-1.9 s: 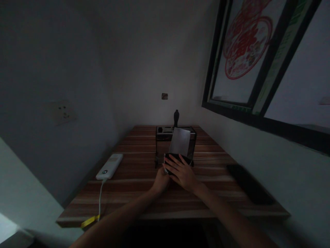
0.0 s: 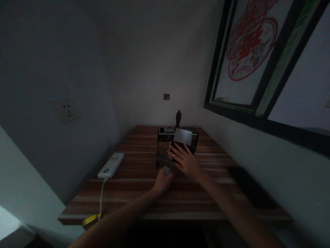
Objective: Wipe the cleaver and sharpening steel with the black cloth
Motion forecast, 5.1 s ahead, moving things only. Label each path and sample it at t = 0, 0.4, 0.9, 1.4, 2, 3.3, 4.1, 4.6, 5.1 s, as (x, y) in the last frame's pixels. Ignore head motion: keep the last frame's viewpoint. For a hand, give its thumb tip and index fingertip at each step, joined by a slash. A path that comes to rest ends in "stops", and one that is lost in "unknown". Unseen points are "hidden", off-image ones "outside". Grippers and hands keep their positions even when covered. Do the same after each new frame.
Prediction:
black cloth with white edge: (181, 150) (177, 165) (178, 164) (181, 153) (186, 135) (177, 166) (179, 161) (183, 144) (183, 142)
right hand: (174, 162)/(168, 152) (171, 179)/(164, 167) (171, 178)/(164, 166) (173, 165)/(167, 153) (178, 143)/(173, 131) (171, 180)/(165, 167) (172, 173)/(166, 162) (175, 154)/(170, 144) unknown

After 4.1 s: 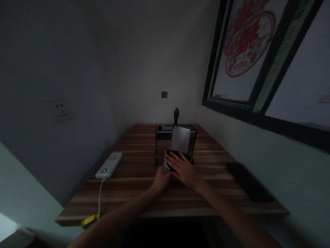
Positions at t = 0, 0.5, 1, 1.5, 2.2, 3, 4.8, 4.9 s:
black cloth with white edge: (178, 158) (181, 142) (182, 139) (182, 137) (176, 164) (178, 152) (178, 162) (178, 163)
right hand: (171, 171)/(165, 160) (174, 152)/(168, 142) unknown

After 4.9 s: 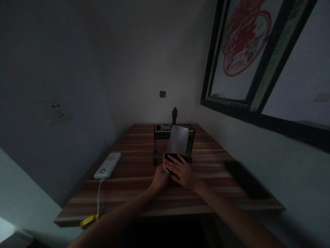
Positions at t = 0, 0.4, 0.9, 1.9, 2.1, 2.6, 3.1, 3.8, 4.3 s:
black cloth with white edge: (176, 162) (176, 162) (177, 154) (184, 131) (184, 132) (179, 157) (177, 162) (178, 152) (182, 133)
right hand: (171, 175)/(163, 164) (171, 176)/(163, 165) (173, 167)/(165, 158) (177, 139)/(171, 130) (177, 141)/(171, 132) (174, 171)/(166, 160) (172, 176)/(164, 166) (173, 164)/(166, 155) (176, 142)/(170, 132)

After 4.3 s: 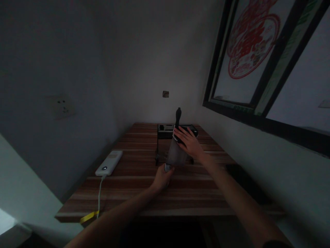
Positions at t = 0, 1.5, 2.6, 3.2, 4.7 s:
black cloth with white edge: (185, 134) (177, 163) (184, 135) (185, 132) (178, 156)
right hand: (178, 143)/(173, 132) (171, 177)/(165, 164) (177, 146)/(171, 136) (178, 141)/(173, 131) (175, 168)/(166, 158)

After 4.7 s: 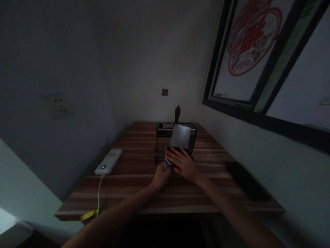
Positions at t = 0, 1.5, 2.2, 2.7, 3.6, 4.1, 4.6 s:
black cloth with white edge: (177, 154) (210, 133) (183, 163) (183, 162) (182, 160) (198, 130) (184, 129)
left hand: (172, 168)/(171, 168) (174, 165)/(172, 168) (173, 166)/(172, 160) (172, 166)/(168, 159) (177, 167)/(175, 169) unknown
right hand: (174, 167)/(166, 156) (219, 131)/(215, 128) (190, 154)/(188, 153) (188, 152)/(186, 151) (183, 154)/(182, 149) (196, 137)/(199, 125) (177, 137)/(173, 126)

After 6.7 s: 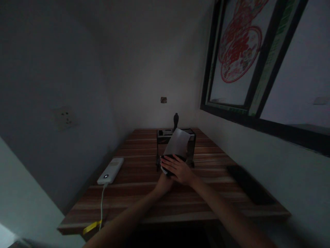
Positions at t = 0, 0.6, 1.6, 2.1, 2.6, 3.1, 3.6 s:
black cloth with white edge: (172, 163) (183, 137) (178, 146) (171, 168) (172, 166) (182, 140) (184, 134)
left hand: (176, 174)/(176, 168) (177, 174)/(176, 176) (177, 174)/(177, 175) unknown
right hand: (169, 175)/(161, 164) (176, 147)/(172, 136) (172, 156)/(168, 144) (166, 181)/(159, 169) (169, 181)/(161, 169) (176, 150)/(171, 139) (178, 141)/(175, 130)

